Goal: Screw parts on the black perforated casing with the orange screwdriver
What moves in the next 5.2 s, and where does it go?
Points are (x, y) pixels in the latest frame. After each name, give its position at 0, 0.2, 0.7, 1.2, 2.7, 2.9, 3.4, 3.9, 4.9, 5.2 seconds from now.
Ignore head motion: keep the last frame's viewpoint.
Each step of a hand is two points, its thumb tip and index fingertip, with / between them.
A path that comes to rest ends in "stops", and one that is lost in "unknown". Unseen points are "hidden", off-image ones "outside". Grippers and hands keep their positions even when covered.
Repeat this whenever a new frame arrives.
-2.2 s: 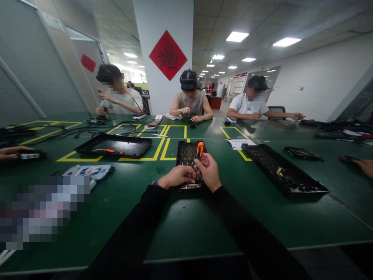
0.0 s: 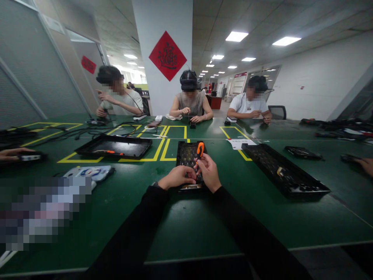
orange and black screwdriver: (199, 155) (199, 155) (200, 154) (202, 154) (206, 153) (204, 154) (205, 154) (208, 155) (204, 155) (204, 155)
left hand: (196, 183)/(194, 180) (197, 182)/(194, 180) (195, 182)/(194, 180) (194, 182)/(194, 180) (196, 180)/(191, 177) (196, 180)/(191, 177) (196, 171)/(194, 175) (193, 165)/(189, 176) (193, 165)/(189, 176) (195, 170)/(194, 175)
right hand: (198, 160)/(197, 155) (198, 160)/(197, 155) (198, 160)/(198, 154) (201, 158)/(201, 154) (205, 157)/(205, 153) (203, 158)/(203, 153) (203, 158)/(203, 153) (205, 156)/(206, 156) (202, 157)/(202, 155) (202, 158)/(201, 154)

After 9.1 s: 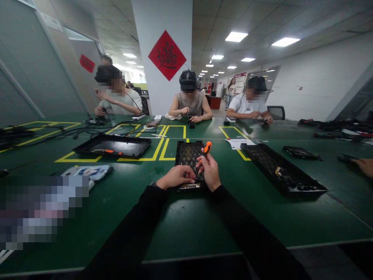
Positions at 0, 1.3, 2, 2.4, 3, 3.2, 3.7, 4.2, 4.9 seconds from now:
orange and black screwdriver: (205, 153) (203, 159) (210, 157) (203, 159) (203, 159) (204, 159) (211, 157) stops
left hand: (194, 183)/(195, 179) (195, 182)/(197, 174) (185, 165)/(184, 164) (187, 165)/(186, 165) (186, 162)/(178, 168) (187, 162)/(178, 168) (188, 168)/(185, 162) (190, 168)/(190, 167) (191, 166)/(189, 172)
right hand: (203, 156)/(202, 150) (201, 160)/(201, 157) (208, 156)/(207, 156) (201, 160)/(201, 159) (201, 161)/(201, 159) (202, 160)/(202, 158) (209, 156)/(208, 159) (211, 156)/(210, 161) (210, 156)/(208, 157)

